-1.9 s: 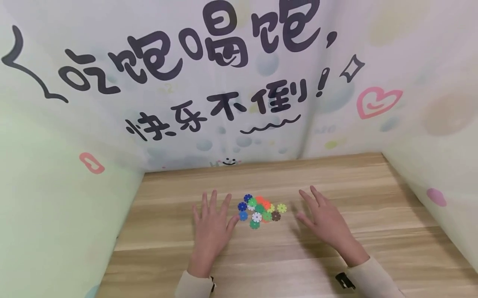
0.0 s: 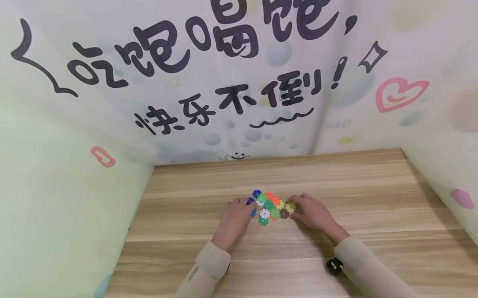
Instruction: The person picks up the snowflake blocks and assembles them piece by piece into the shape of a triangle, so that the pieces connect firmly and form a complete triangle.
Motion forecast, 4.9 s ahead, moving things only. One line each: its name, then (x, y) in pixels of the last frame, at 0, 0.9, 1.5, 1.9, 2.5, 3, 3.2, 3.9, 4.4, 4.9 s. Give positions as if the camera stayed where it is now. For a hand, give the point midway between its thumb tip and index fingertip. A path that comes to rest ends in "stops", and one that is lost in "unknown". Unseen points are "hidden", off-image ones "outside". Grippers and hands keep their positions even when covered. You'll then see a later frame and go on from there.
blue snowflake block: (253, 213) (254, 213) (254, 213) (255, 213) (259, 206) (263, 200) (265, 199) (267, 198) (271, 198) (271, 200)
yellow snowflake block: (291, 207) (293, 209) (294, 212) (296, 212) (298, 207) (293, 198) (291, 197) (286, 198) stops
left hand: (252, 211) (252, 206) (253, 207) (252, 206) (252, 207) (263, 201) (265, 200) (270, 199) (272, 200) (274, 202)
right hand: (288, 209) (290, 209) (294, 208) (294, 209) (294, 207) (290, 199) (289, 197) (284, 197) stops

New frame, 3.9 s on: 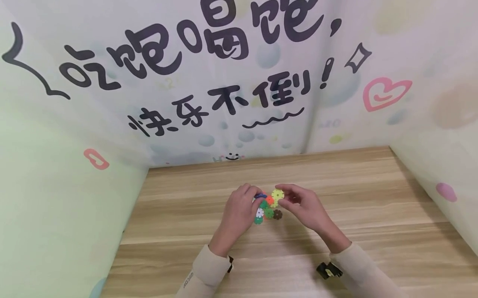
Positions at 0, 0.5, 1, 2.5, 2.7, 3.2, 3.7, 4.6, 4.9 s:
yellow snowflake block: (278, 195) (278, 196) (277, 197) (274, 197) (268, 194) (262, 191) stops
right hand: (276, 195) (276, 195) (275, 196) (272, 197) (273, 194) (278, 197) (276, 204) (277, 214) (280, 211)

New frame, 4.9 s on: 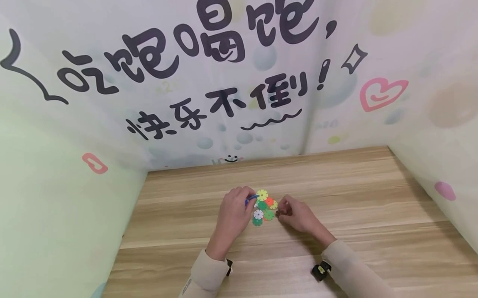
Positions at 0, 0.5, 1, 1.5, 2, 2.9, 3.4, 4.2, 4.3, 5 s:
yellow snowflake block: (262, 195) (264, 195) (265, 197) (267, 197) stops
brown snowflake block: (279, 213) (282, 207) (280, 199) stops
right hand: (279, 213) (279, 206) (279, 198) (278, 194) (279, 195) (279, 194) (282, 193) (280, 197) stops

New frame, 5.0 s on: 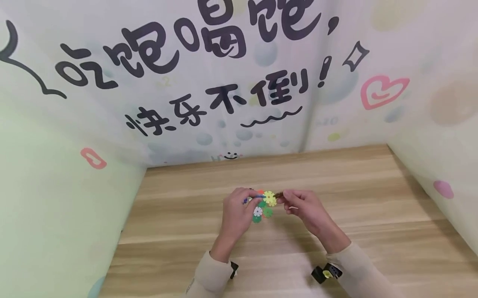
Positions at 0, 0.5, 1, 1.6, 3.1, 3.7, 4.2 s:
blue snowflake block: (258, 196) (259, 195) (258, 196) (245, 194) stops
yellow snowflake block: (269, 197) (270, 196) (268, 196) (252, 194) stops
brown snowflake block: (279, 195) (280, 194) (277, 194) (260, 190) stops
left hand: (261, 198) (262, 197) (261, 198) (245, 195) stops
right hand: (279, 195) (280, 193) (278, 194) (272, 187) (260, 205) stops

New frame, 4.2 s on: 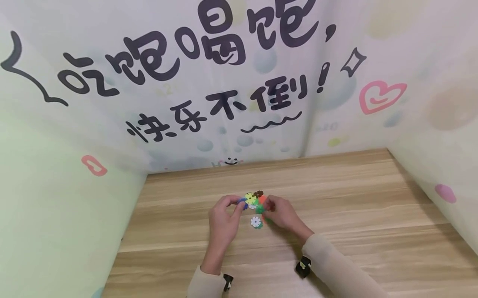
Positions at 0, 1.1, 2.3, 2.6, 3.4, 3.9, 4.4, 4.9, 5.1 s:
brown snowflake block: (258, 195) (261, 196) (265, 197) stops
green snowflake block: (260, 209) (273, 196) stops
right hand: (263, 211) (273, 194) stops

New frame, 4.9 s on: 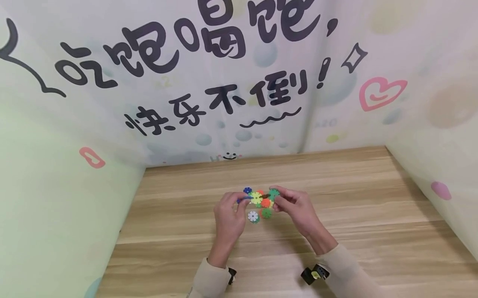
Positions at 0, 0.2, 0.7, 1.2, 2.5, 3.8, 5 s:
yellow snowflake block: (256, 198) (254, 197) (250, 199) (248, 197) (247, 198) (249, 199) (244, 203)
brown snowflake block: (265, 196) (263, 195) (260, 194) (259, 197) (259, 197) (261, 198) (251, 200)
green snowflake block: (273, 194) (273, 193) (270, 194) (268, 195) (267, 196) (268, 198) (258, 200)
left hand: (248, 197) (249, 195) (258, 195) (257, 195) (258, 194) (260, 195) (251, 200)

